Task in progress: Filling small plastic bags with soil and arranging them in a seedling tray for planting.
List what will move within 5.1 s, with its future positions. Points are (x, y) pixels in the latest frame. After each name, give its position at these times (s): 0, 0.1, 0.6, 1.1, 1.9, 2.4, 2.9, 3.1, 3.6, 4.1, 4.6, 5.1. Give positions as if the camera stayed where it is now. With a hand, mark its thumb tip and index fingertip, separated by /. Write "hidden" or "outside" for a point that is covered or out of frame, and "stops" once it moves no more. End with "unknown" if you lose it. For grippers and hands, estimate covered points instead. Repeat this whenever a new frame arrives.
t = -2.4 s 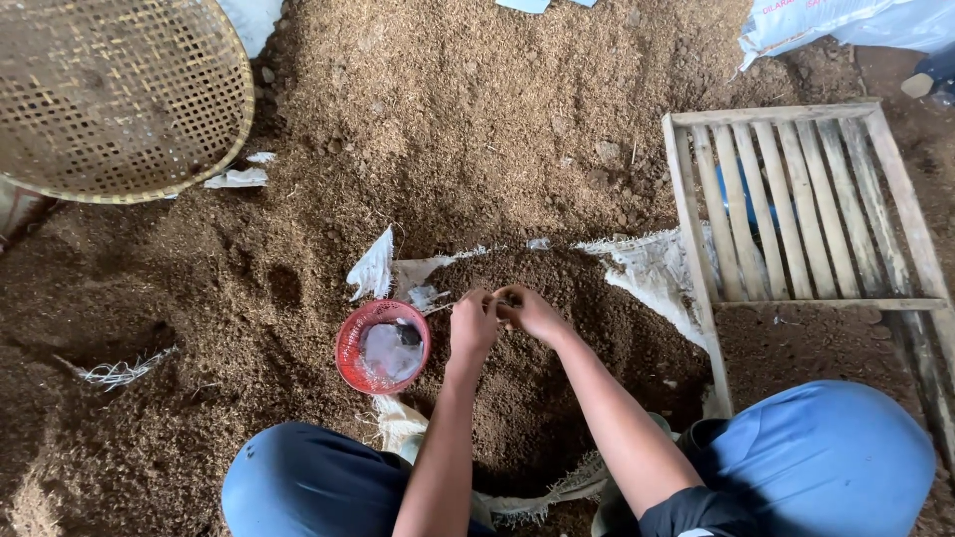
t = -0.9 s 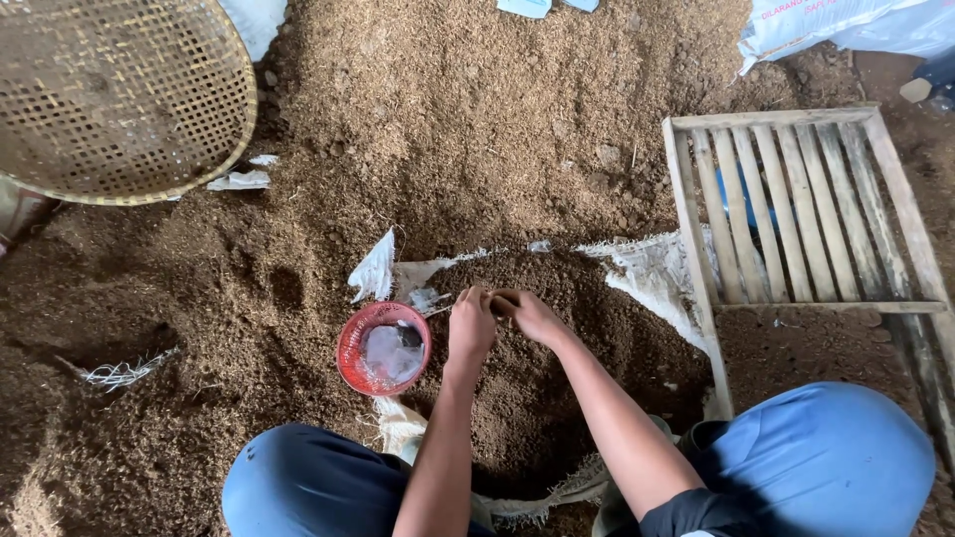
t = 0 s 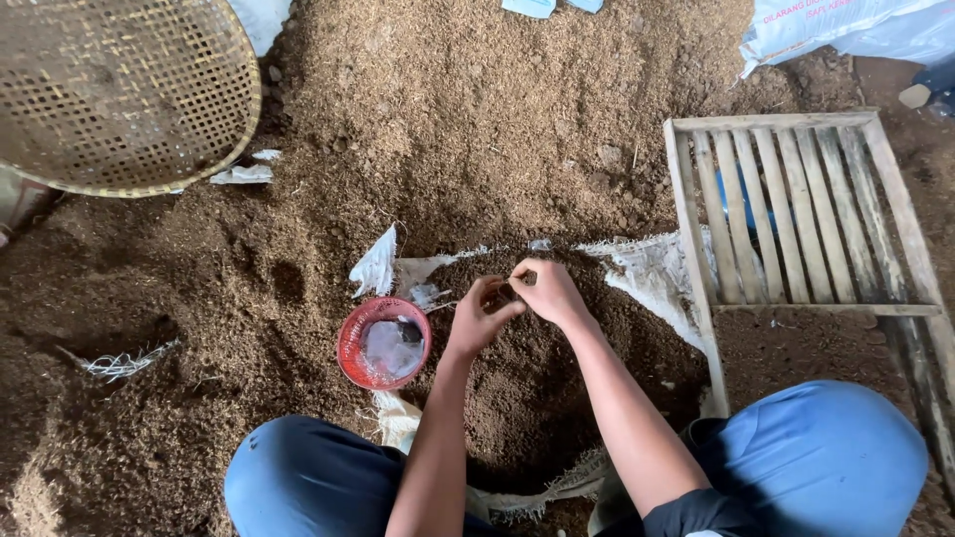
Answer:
left hand: (526, 309)/(501, 282) (519, 305)/(506, 280) (516, 300)/(505, 278) (511, 301)/(505, 277) (526, 304)/(514, 279) (521, 304)/(511, 277) (520, 305)/(512, 278) stops
right hand: (513, 285)/(513, 281) (514, 284)/(513, 279) (526, 289)/(518, 272) (516, 290)/(518, 284) (501, 279)/(505, 272) (515, 367)/(528, 351) (546, 246)/(546, 263) (562, 206)/(557, 233) (553, 205)/(550, 231) (555, 203)/(553, 235) (554, 206)/(551, 237) (545, 209)/(544, 242)

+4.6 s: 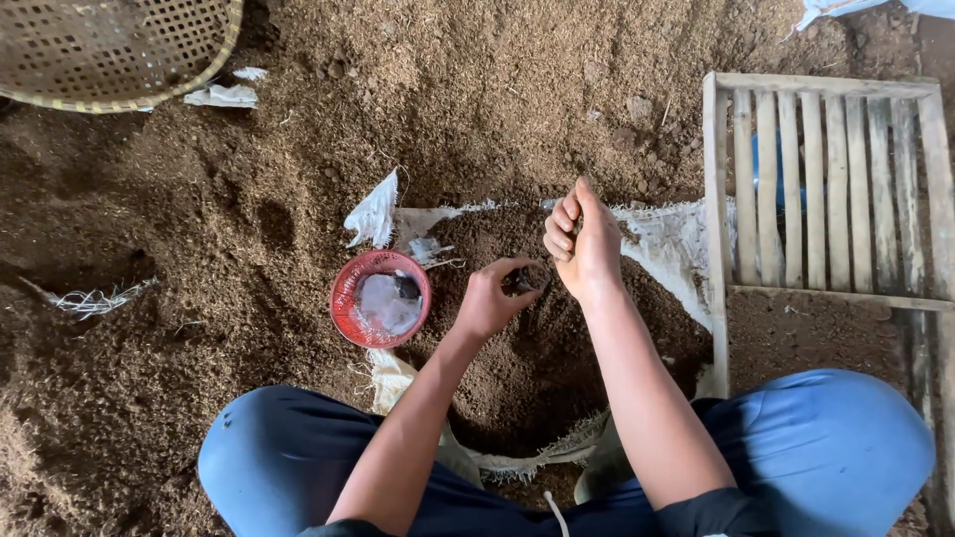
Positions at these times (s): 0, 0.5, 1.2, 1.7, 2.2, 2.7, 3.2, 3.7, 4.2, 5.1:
small clear plastic soil bag: (524, 279) (524, 279) (506, 272) (505, 272) (519, 280) (525, 281) (524, 282) (524, 280) (511, 272) (524, 280)
left hand: (538, 293)/(535, 259) (535, 292)/(531, 261) (524, 274)/(516, 246) (525, 274)/(514, 249) (539, 292)/(531, 263) (540, 295)/(537, 263) (540, 296)/(536, 262) (541, 293)/(534, 262) (529, 279)/(520, 249) (541, 293)/(537, 262)
right hand: (584, 180)/(577, 217) (573, 183)/(568, 222) (513, 263)/(545, 263) (508, 264)/(539, 262) (565, 187)/(566, 224) (575, 187)/(577, 232) (576, 186)/(573, 232) (572, 188)/(576, 233) (522, 229)/(558, 253) (567, 192)/(566, 233)

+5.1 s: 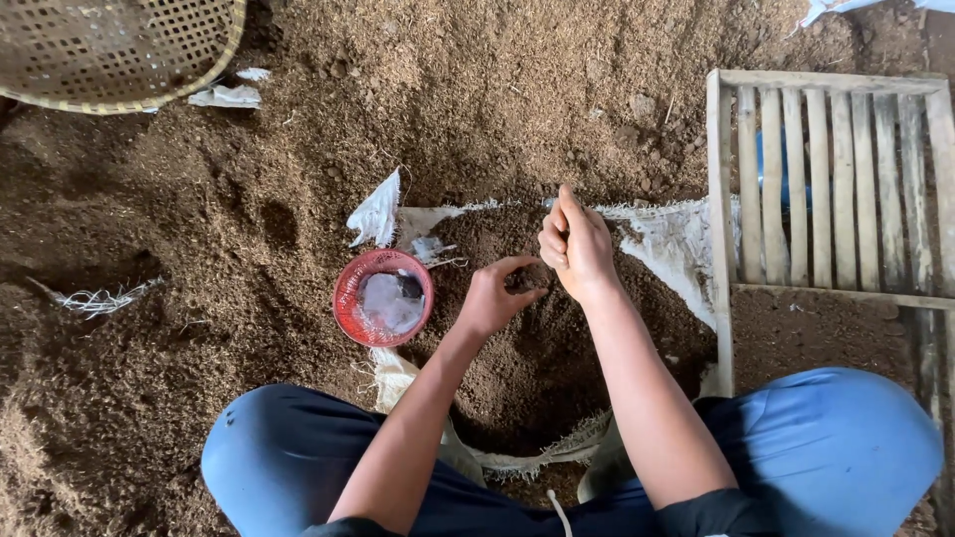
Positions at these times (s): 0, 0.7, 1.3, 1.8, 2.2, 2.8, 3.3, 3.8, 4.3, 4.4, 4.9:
small clear plastic soil bag: (525, 277) (524, 275) (513, 262) (510, 262) (509, 261) (506, 261) (493, 263) (499, 270) (516, 276) (517, 277) (511, 266)
left hand: (542, 290)/(538, 259) (540, 286)/(526, 253) (525, 274)/(516, 240) (528, 270)/(516, 241) (525, 265)/(516, 238) (524, 264)/(513, 234) (514, 267)/(499, 242) (521, 277)/(508, 248) (530, 285)/(527, 254) (531, 285)/(526, 253) (525, 277)/(513, 238)
right hand: (568, 188)/(566, 229) (561, 197)/(557, 231) (528, 216)/(535, 199) (505, 254)/(516, 242) (498, 262)/(511, 246) (514, 243)/(515, 241) (545, 300)/(574, 290) (536, 289)/(533, 297) (564, 189)/(560, 221) (564, 192)/(556, 223) (496, 284)/(515, 218)

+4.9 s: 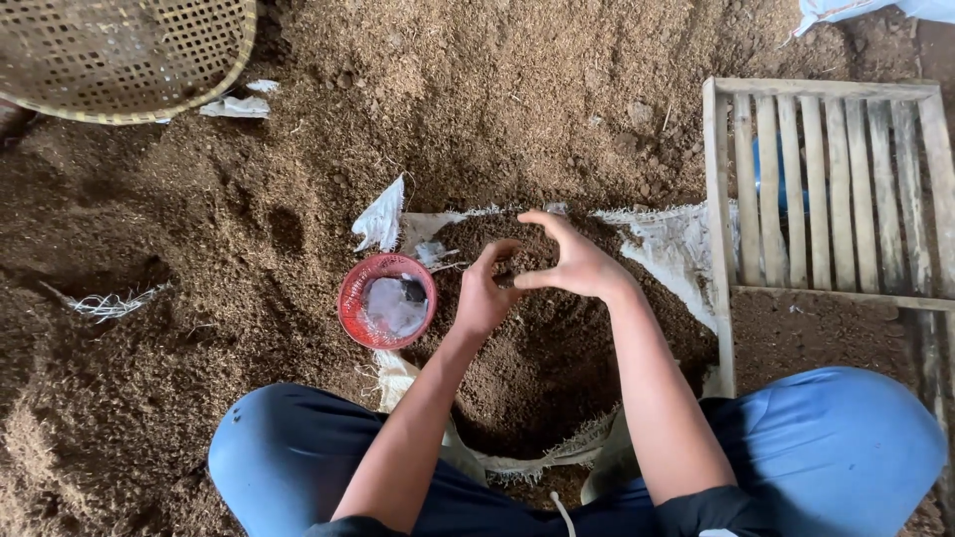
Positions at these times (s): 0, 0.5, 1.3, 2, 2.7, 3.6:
small clear plastic soil bag: (515, 267) (511, 265) (512, 263) (525, 255) (571, 225) outside
left hand: (528, 277)/(517, 239) (523, 275)/(516, 241) (532, 267)/(519, 245) (536, 264)/(523, 236) (541, 258)/(526, 234) (481, 277)/(490, 268)
right hand: (501, 282)/(519, 219) (498, 268)/(514, 248) (510, 250)/(509, 244) (526, 279)/(532, 237) (550, 235)/(561, 205) outside

